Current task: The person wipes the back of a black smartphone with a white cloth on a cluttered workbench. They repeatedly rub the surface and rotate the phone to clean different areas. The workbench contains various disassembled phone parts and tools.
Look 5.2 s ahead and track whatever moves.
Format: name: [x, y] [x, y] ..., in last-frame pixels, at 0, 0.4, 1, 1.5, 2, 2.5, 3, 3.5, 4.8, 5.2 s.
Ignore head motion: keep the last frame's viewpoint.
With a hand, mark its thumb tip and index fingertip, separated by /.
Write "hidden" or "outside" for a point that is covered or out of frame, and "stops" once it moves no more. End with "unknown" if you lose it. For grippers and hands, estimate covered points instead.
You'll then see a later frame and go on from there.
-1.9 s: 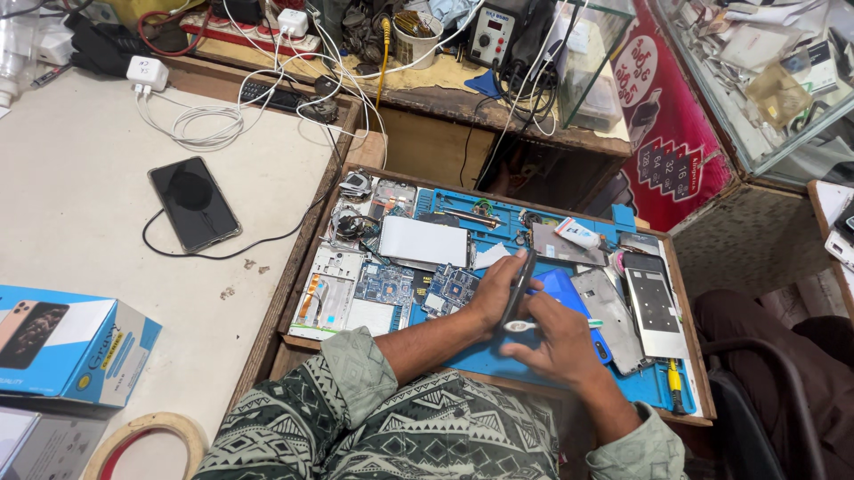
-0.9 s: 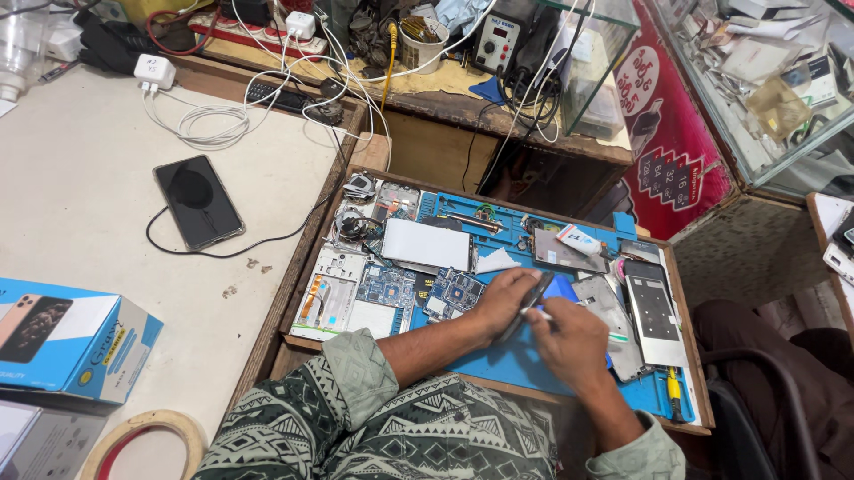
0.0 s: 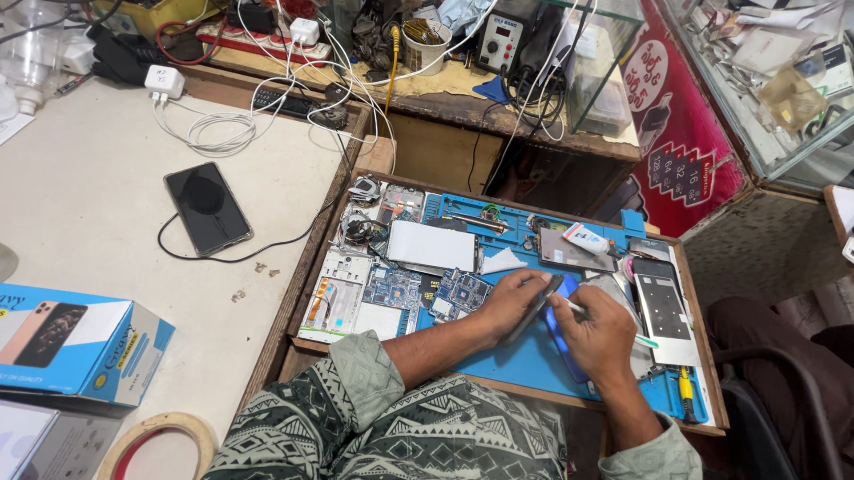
white and green toothbrush: [598, 319] [571, 330] [594, 319] [574, 325] [572, 324] [572, 326] [572, 326] [573, 325] [573, 324] [595, 318]
right hand: [551, 298]/[572, 307] [517, 334]/[543, 331] [542, 305]/[565, 312] [525, 323]/[542, 319] [524, 325]/[538, 318] [525, 324]/[537, 317] [525, 324]/[538, 318] [525, 324]/[537, 317] [525, 321]/[541, 317] [548, 300]/[563, 304]

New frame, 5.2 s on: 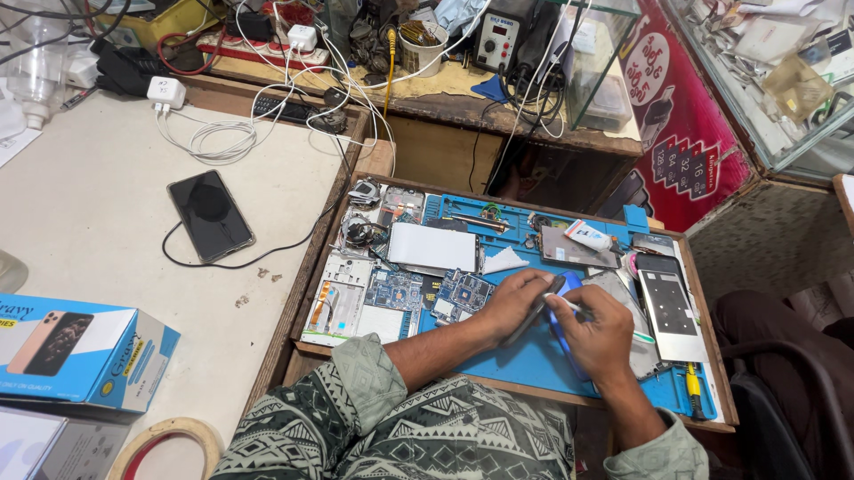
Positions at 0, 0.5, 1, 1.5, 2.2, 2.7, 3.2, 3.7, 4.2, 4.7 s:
white and green toothbrush: [595, 317] [605, 315] [570, 329] [575, 325] stops
right hand: [548, 299]/[564, 304] [563, 289]/[575, 292] [520, 340]/[543, 334] [525, 328]/[543, 321] [525, 329]/[541, 321] [525, 328]/[542, 323] [526, 328]/[538, 319] stops

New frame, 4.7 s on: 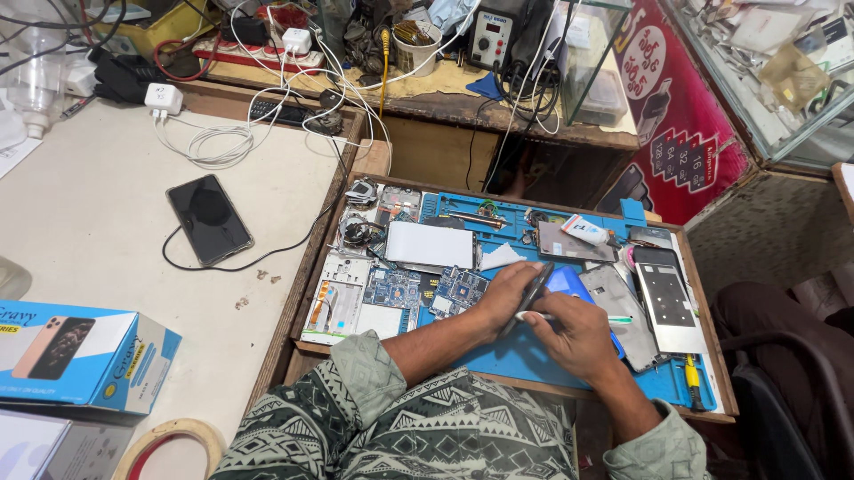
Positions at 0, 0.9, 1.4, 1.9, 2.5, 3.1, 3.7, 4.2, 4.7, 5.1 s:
right hand: [525, 316]/[535, 311] [529, 322]/[544, 313] [532, 336]/[548, 325] [537, 305]/[554, 300] [513, 339]/[530, 324] stops

